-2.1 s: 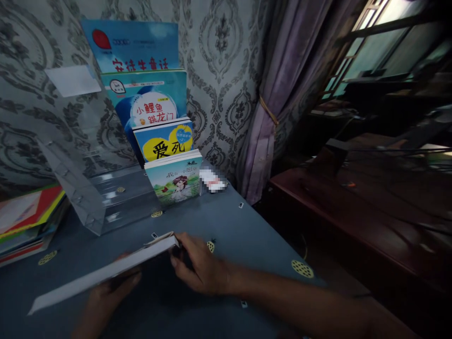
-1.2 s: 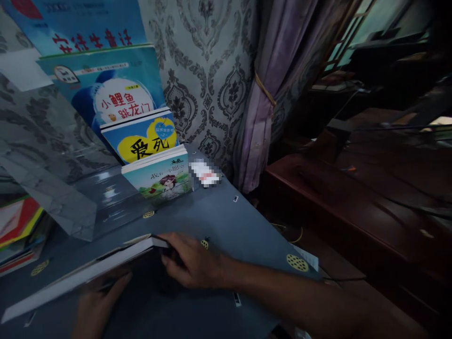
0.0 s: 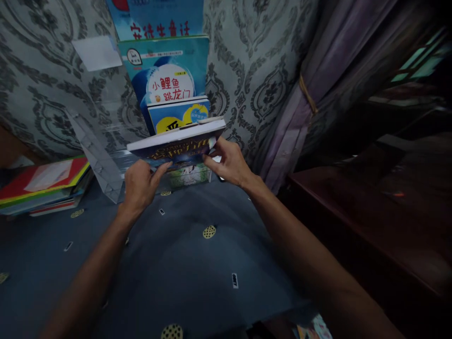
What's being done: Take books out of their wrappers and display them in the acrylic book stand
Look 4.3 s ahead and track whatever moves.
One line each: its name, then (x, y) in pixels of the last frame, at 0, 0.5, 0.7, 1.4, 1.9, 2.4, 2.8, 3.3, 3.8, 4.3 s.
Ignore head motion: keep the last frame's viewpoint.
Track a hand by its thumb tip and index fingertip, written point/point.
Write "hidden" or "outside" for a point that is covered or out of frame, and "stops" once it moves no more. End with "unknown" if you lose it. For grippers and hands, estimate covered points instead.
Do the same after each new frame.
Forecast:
dark blue book with gold title: (178, 151) (180, 154) (180, 154) (182, 156) (183, 161) (185, 163) (186, 165) (189, 164) stops
left hand: (166, 162)/(157, 174) (169, 166)/(160, 174) (171, 166)/(162, 171) (170, 170)/(163, 163) (170, 171)/(163, 164) (169, 170)/(160, 157) (169, 171)/(164, 160) (168, 172)/(165, 157) (168, 172)/(163, 153) (166, 169)/(157, 145)
right hand: (202, 156)/(196, 149) (205, 160)/(198, 154) (205, 161)/(201, 157) (206, 162)/(202, 153) (205, 166)/(203, 159) (205, 163)/(205, 156) (205, 160)/(202, 150) (206, 159)/(202, 154) (205, 160)/(203, 155) (201, 157)/(200, 141)

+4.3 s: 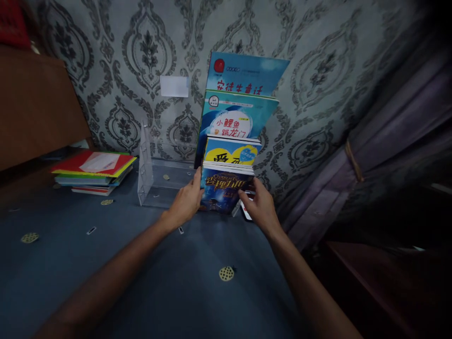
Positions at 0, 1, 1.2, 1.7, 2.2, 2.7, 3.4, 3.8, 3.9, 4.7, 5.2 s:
left hand: (202, 190)/(201, 166) (201, 190)/(201, 166) (201, 190)/(201, 168) (203, 191)/(202, 166) (203, 191)/(202, 165) (203, 191)/(202, 166) (201, 168)/(196, 152) (164, 207)/(171, 207) (161, 220)/(169, 222) (159, 232)/(166, 236) (159, 229)/(167, 233)
right hand: (239, 190)/(240, 174) (240, 188)/(241, 177) (240, 188)/(241, 178) (239, 187)/(244, 171) (239, 187)/(243, 175) (242, 185)/(243, 176) (264, 174)/(263, 166) (201, 255)/(196, 264) (183, 271)/(178, 279) (163, 274)/(156, 283) (164, 273)/(159, 281)

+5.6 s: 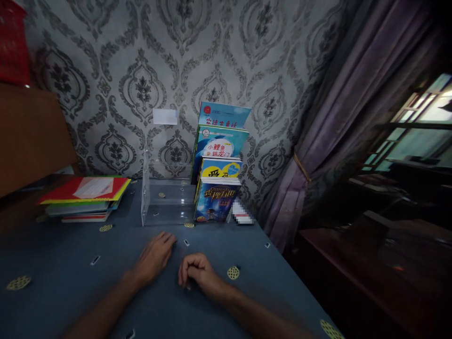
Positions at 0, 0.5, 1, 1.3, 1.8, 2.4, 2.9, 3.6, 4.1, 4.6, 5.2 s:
red picture book: (88, 189) (88, 189) (86, 187) (85, 190) (82, 195) (76, 258) (89, 271) (99, 271) (100, 275) (100, 276) (99, 280)
left hand: (167, 246)/(174, 249) (144, 226)/(149, 224) (111, 206)/(105, 186) (100, 205)/(102, 192) (84, 212)/(97, 201) (88, 290)/(102, 269) (110, 295)/(118, 276) (78, 248)/(87, 236) (78, 249)/(87, 237) (80, 250)/(89, 239) (88, 248)/(94, 238)
right hand: (184, 277)/(183, 283) (186, 271)/(189, 273) (185, 270)/(188, 273) (185, 271)/(186, 274) (187, 270)/(190, 275) (183, 280)/(179, 285) (181, 282)/(177, 288) (145, 274)/(139, 279) (102, 271)/(104, 249) (127, 265)/(129, 244) (129, 273)/(130, 250)

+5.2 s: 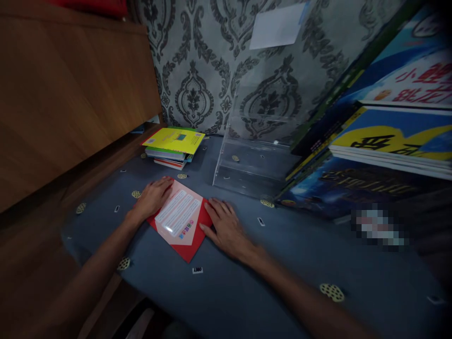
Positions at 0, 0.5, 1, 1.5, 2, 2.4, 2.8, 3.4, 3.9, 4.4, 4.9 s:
red picture book: (179, 215) (179, 237) (191, 273) (187, 266) (189, 263) (195, 250) (207, 228) (208, 229) (211, 231) (211, 229) (202, 232)
left hand: (172, 189)/(176, 182) (183, 198)/(190, 192) (216, 226)/(228, 223) (182, 215)/(189, 203) (184, 216)/(191, 211) (189, 206)/(195, 204) (199, 192)/(202, 190) (201, 201)/(205, 199) (205, 207)/(210, 203) (205, 208)/(211, 203) (202, 211)/(208, 202)
right hand: (201, 223)/(202, 204) (208, 271)/(206, 249) (209, 303)/(203, 298) (181, 236)/(183, 213) (220, 261)/(221, 228) (223, 261)/(226, 226) (233, 235)/(233, 207) (229, 259)/(226, 226) (217, 320)/(207, 271) outside/(200, 295) outside/(198, 284)

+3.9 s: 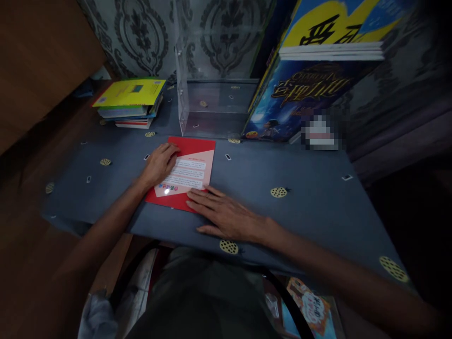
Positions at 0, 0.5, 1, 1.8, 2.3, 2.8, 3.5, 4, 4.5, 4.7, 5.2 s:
red picture book: (184, 173) (183, 172) (175, 176) (171, 177) (175, 176) (174, 176) (173, 175) (174, 176) (183, 168) (186, 168) (189, 168)
left hand: (175, 156)/(181, 152) (176, 157)/(182, 152) (173, 160)/(180, 152) (208, 166)/(200, 158) (206, 160)/(199, 165) (209, 163)/(201, 163) (133, 188)/(159, 177) (151, 203)/(166, 178) (180, 204)/(193, 182) (187, 203)/(205, 190) (191, 199)/(206, 192)
right hand: (194, 230)/(183, 204) (191, 244)/(180, 220) (186, 243)/(177, 213) (220, 153)/(210, 149) (228, 145)/(216, 140) (226, 148)/(214, 143) (214, 166)/(202, 157) (214, 164)/(203, 156) (212, 165)/(202, 158) (213, 167)/(201, 162) (210, 179)/(198, 177)

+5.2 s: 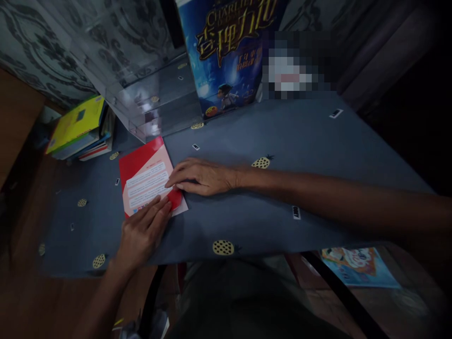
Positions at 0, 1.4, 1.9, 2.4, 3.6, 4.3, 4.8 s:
red picture book: (148, 184) (147, 184) (148, 189) (143, 187) (122, 100) (136, 120) (138, 118)
left hand: (166, 213)/(176, 201) (148, 203)/(150, 193) (118, 194)/(119, 183) (129, 200)/(126, 186) (67, 100)/(94, 120) (92, 121)/(119, 127) (96, 127)/(122, 140)
right hand: (176, 185)/(165, 188) (179, 223)/(188, 220) (175, 213)/(170, 198) (171, 210)/(165, 198) (148, 105)/(151, 94) (159, 121)/(163, 114) (166, 130)/(170, 123)

